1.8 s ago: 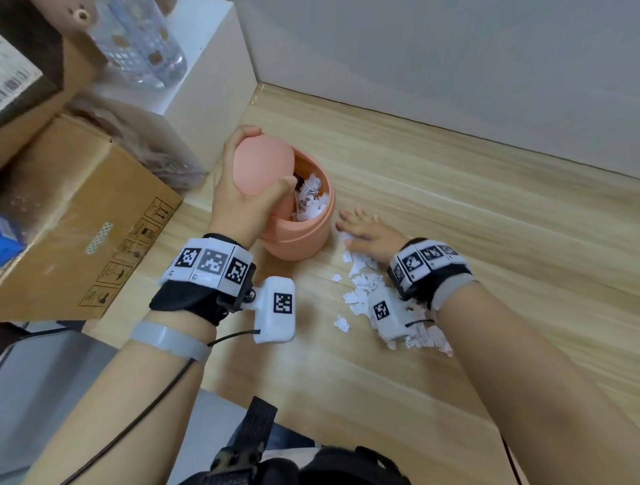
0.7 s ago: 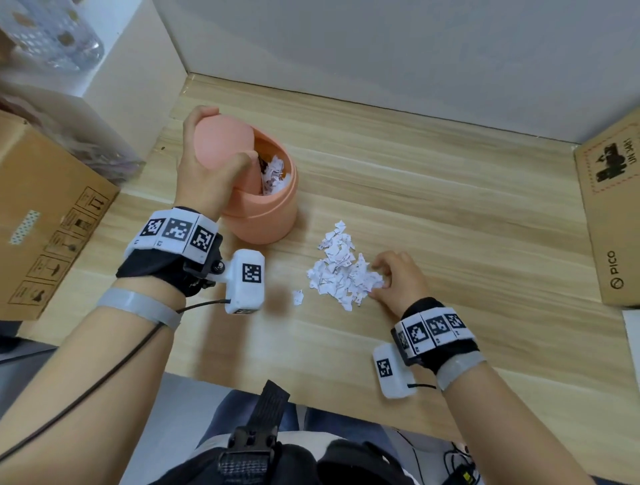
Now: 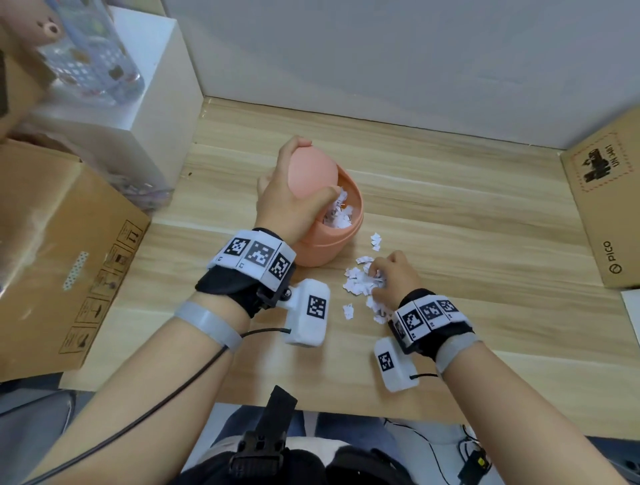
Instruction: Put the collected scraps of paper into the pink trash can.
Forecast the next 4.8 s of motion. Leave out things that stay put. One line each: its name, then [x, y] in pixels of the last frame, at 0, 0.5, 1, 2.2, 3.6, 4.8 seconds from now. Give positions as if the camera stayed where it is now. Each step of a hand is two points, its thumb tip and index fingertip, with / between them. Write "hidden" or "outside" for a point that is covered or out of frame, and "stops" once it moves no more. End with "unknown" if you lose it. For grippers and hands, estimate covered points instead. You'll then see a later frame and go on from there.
bunch of white paper scraps: [366, 282] [367, 284] [367, 284] [371, 293] [380, 309] [371, 288]
right hand: [382, 289]/[371, 278] [389, 206]/[384, 199] [362, 189]/[342, 168] [348, 283]/[340, 254] [369, 188]/[360, 175] [371, 284]/[369, 284]

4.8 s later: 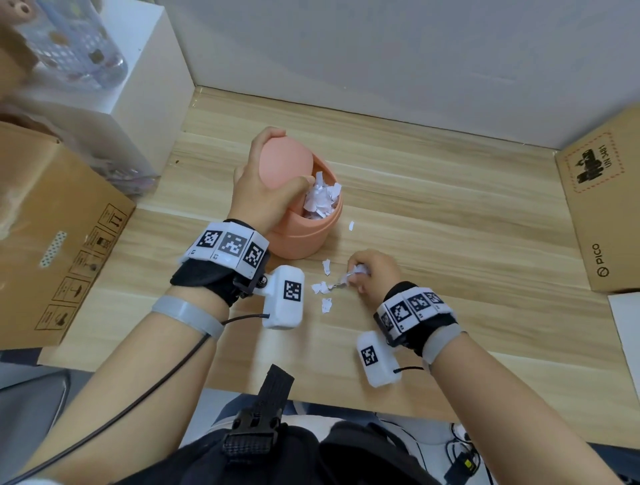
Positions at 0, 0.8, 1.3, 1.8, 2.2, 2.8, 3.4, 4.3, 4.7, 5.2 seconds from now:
bunch of white paper scraps: [345, 279] [334, 282] [328, 281] [352, 285] [355, 285] [355, 287] [322, 192] [320, 199] stops
right hand: [350, 276]/[348, 276] [351, 182]/[337, 161] [325, 269]/[323, 236] [343, 293]/[341, 288] [346, 308]/[345, 272] [352, 290]/[349, 293] [314, 192]/[310, 181] [386, 261]/[391, 258] [383, 264]/[385, 268] [365, 294]/[361, 296]

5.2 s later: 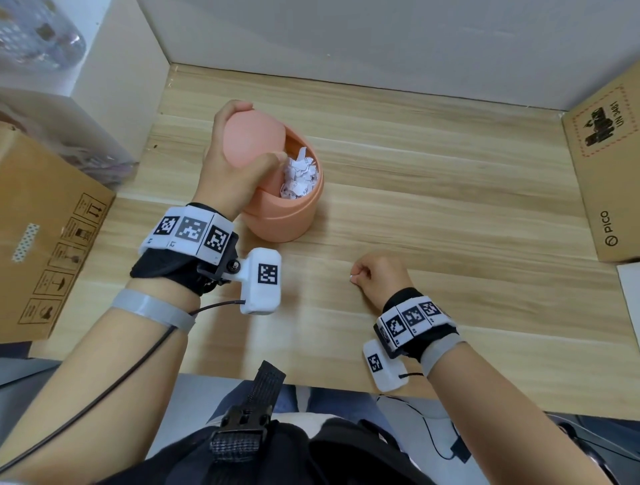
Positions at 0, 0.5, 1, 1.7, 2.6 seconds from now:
pink trash can with swing lid: [277, 181] [274, 182] [267, 184] [264, 186] [280, 187]
left hand: [280, 153]/[253, 103] [284, 153]/[258, 98] [281, 153]/[255, 98] [281, 156]/[255, 100] [279, 137]/[282, 92]
right hand: [356, 275]/[352, 278] [325, 172]/[321, 175] [297, 165]/[307, 160] [292, 231]/[285, 196] [302, 207]/[293, 160]

